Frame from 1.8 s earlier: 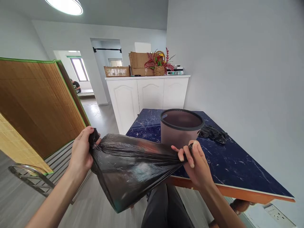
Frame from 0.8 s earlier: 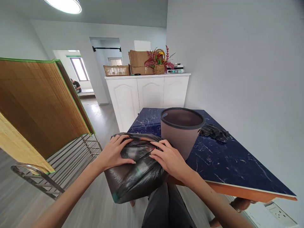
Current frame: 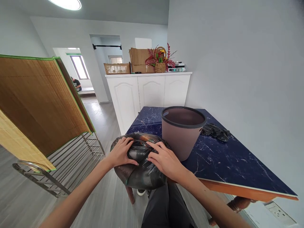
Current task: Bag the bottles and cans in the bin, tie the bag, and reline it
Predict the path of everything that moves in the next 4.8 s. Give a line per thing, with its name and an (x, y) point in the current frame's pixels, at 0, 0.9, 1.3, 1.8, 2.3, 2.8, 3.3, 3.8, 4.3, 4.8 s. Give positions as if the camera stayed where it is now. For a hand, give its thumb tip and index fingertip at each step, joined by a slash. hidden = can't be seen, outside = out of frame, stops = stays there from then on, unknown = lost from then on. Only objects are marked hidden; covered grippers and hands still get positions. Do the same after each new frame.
filled black trash bag: (140, 161) (140, 161) (139, 161) (140, 160) (142, 165) (147, 181) (147, 173) (165, 188) (172, 194) (168, 192)
left hand: (138, 166)/(138, 143) (139, 164)/(137, 145) (121, 132)/(124, 125) (139, 113)/(142, 108) (147, 130)/(137, 103) (147, 143)/(146, 140) (128, 130)/(131, 135) (153, 153)/(148, 145) (162, 156)/(154, 161) (161, 146)/(160, 150)
right hand: (149, 159)/(150, 161) (148, 159)/(149, 161) (164, 132)/(160, 137) (133, 134)/(139, 122) (143, 127)/(137, 128) (140, 139)/(136, 144) (173, 128)/(163, 126) (174, 132)/(167, 127) (166, 151)/(161, 133) (169, 154)/(162, 165)

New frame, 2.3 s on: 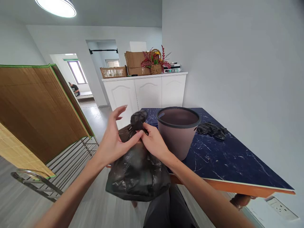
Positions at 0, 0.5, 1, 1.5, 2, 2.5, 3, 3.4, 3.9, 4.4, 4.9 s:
filled black trash bag: (137, 168) (142, 184) (140, 177) (158, 190) (165, 196) (162, 194) (161, 186) (155, 185) (152, 189) (152, 194) (158, 192)
left hand: (141, 133)/(129, 107) (142, 147)/(141, 143) (122, 134)/(126, 139) (146, 156)/(142, 149) (156, 159)/(149, 164) (154, 149)/(155, 152) (144, 140)/(137, 157) (148, 143)/(146, 153) (138, 153)/(132, 162) (154, 164)/(147, 136) (151, 165)/(146, 153)
right hand: (138, 130)/(132, 132) (135, 142)/(131, 148) (165, 130)/(156, 128) (165, 135)/(159, 130) (158, 154)/(153, 136) (162, 156)/(156, 167) (176, 141)/(175, 151) (162, 144)/(160, 153) (141, 158)/(145, 144) (144, 142)/(136, 151) (147, 134)/(138, 146)

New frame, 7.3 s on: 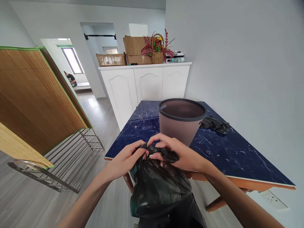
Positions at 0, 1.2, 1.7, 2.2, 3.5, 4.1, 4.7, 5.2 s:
filled black trash bag: (157, 185) (153, 184) (150, 180) (157, 186) (238, 132) (231, 134) stops
left hand: (148, 145)/(147, 157) (138, 128)/(142, 133) (137, 125)/(137, 127) (131, 123)/(138, 125) (142, 139)/(140, 140) stops
right hand: (152, 156)/(149, 150) (167, 157)/(161, 149) (158, 157)/(153, 148) (161, 157)/(160, 160) (256, 125)/(257, 125) (258, 126)/(259, 123) (205, 150)/(200, 149) (193, 146)/(189, 147)

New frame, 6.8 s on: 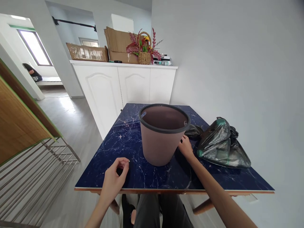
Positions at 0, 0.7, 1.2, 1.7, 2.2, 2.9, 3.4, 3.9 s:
empty black bin liner: hidden (192, 171) (208, 198) (192, 179) (173, 217) outside (159, 208) (147, 197)
left hand: (129, 163)/(129, 163) (162, 195)/(162, 193) (192, 187)/(184, 199) (145, 173)/(143, 171) (134, 166)/(117, 178) (121, 155)/(112, 165) (113, 153)/(110, 155) outside/(147, 223)

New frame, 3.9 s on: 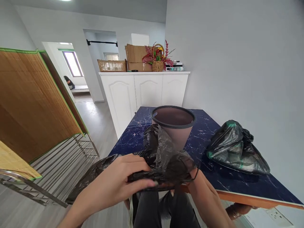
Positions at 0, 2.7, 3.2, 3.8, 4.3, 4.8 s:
empty black bin liner: (154, 165) (190, 119) (172, 119) (172, 118) (169, 122) (172, 124)
left hand: (155, 184)/(153, 183) (147, 88)/(144, 112) (146, 91)/(146, 111) (141, 89)/(144, 100) (150, 113)/(145, 118) (156, 131)/(146, 113)

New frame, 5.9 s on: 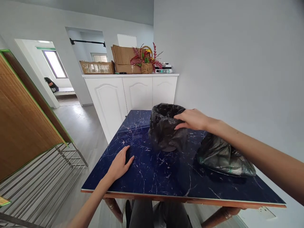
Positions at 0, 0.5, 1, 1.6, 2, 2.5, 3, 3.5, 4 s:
mauve waste bin with dark rim: (169, 128) (196, 118) (199, 116) stops
empty black bin liner: (169, 125) (196, 115) (200, 114) stops
left hand: (133, 157)/(130, 146) (133, 157)/(130, 147) (134, 160)/(133, 150) (133, 164)/(133, 153) stops
right hand: (175, 128)/(180, 125) (198, 112)/(204, 111) (175, 167)/(170, 161) (176, 163)/(174, 165) stops

